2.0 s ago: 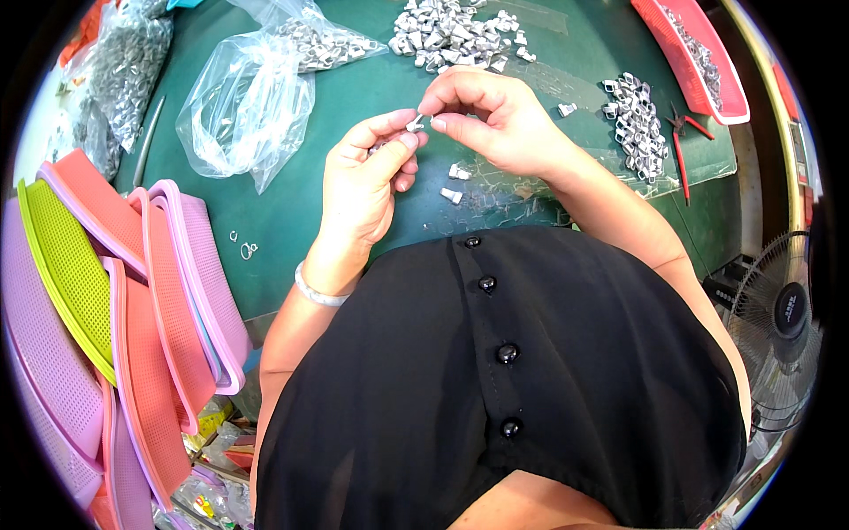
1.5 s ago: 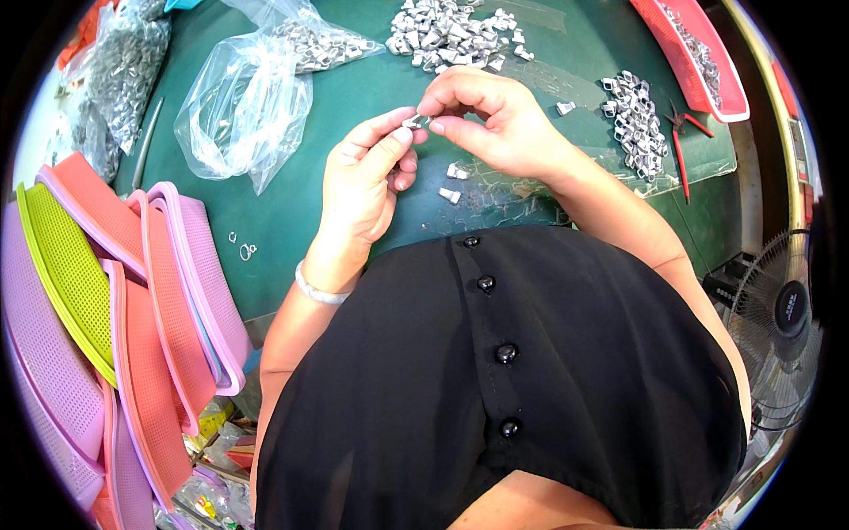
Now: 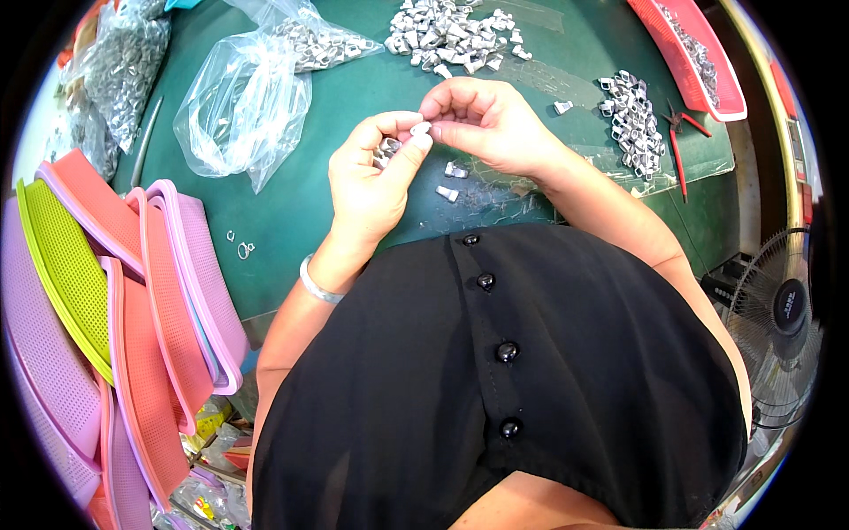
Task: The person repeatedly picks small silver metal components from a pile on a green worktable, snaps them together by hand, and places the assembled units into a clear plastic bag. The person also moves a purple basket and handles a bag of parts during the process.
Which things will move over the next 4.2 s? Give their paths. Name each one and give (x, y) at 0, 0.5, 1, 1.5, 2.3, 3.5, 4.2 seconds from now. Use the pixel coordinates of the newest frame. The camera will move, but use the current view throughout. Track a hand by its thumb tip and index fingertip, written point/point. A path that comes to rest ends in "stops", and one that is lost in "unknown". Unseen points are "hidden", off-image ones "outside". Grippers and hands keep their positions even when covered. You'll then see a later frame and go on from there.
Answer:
handful of small silver metal parts: (386, 152) (392, 161) (394, 155) (392, 150) (390, 147) (412, 160) (419, 163)
small silver metal component: (421, 129) (409, 129) (401, 132) hidden hidden hidden hidden
left hand: (423, 138)/(418, 120) (392, 121)/(409, 127) (361, 115)/(415, 105) (335, 116)/(410, 100) (324, 112)/(407, 97) (404, 130)/(428, 120) (416, 136)/(434, 127)
right hand: (434, 131)/(423, 119) (431, 135)/(420, 126) (447, 114)/(435, 109) (446, 109)/(438, 105) (446, 126)/(442, 109) (449, 132)/(455, 120) (456, 135)/(441, 116)

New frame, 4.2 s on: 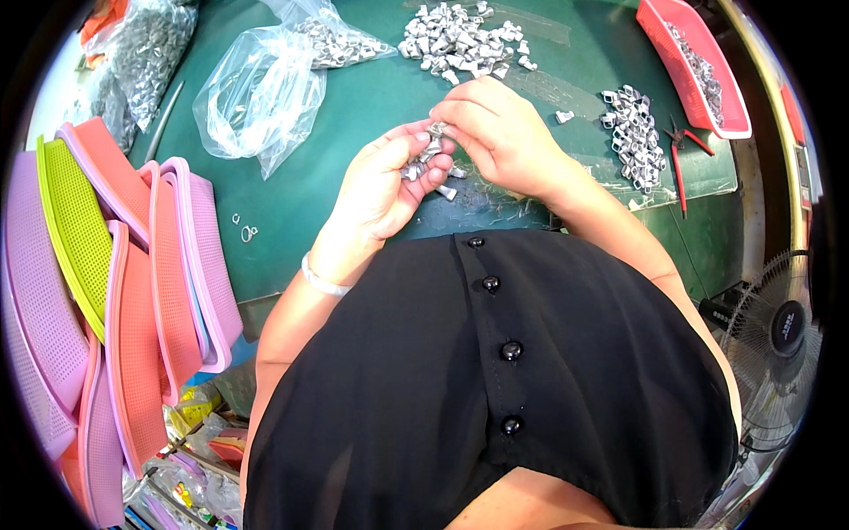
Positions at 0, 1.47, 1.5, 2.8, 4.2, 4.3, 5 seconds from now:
small silver metal component: (435, 130) (465, 100) (466, 100) (436, 128) (435, 129) (436, 129) (442, 125)
right hand: (457, 135)/(443, 116) (475, 95)/(454, 100) (474, 94)/(454, 100) (453, 124)/(439, 122) (452, 122)/(441, 123) (452, 123)/(441, 122) (458, 129)/(450, 116)

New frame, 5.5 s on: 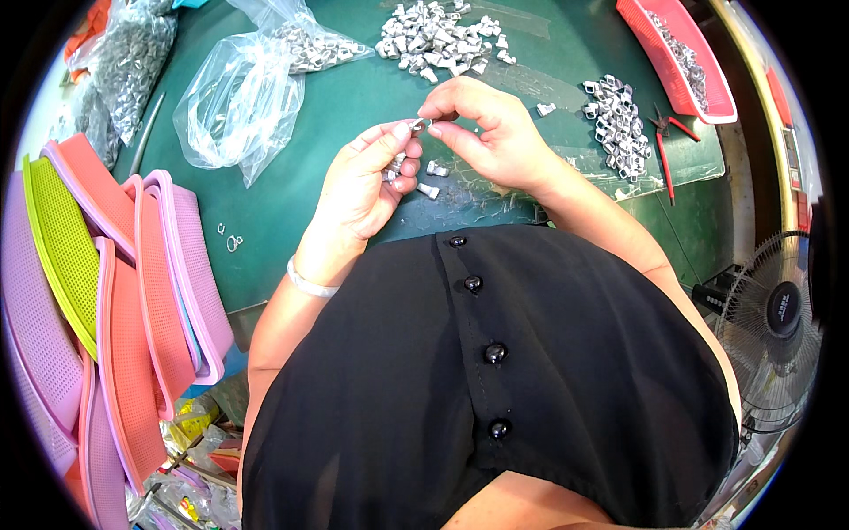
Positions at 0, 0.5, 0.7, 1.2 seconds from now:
left hand: (398, 126)/(416, 128) (401, 129)/(416, 132) (406, 132)/(418, 133) (414, 135)/(425, 138)

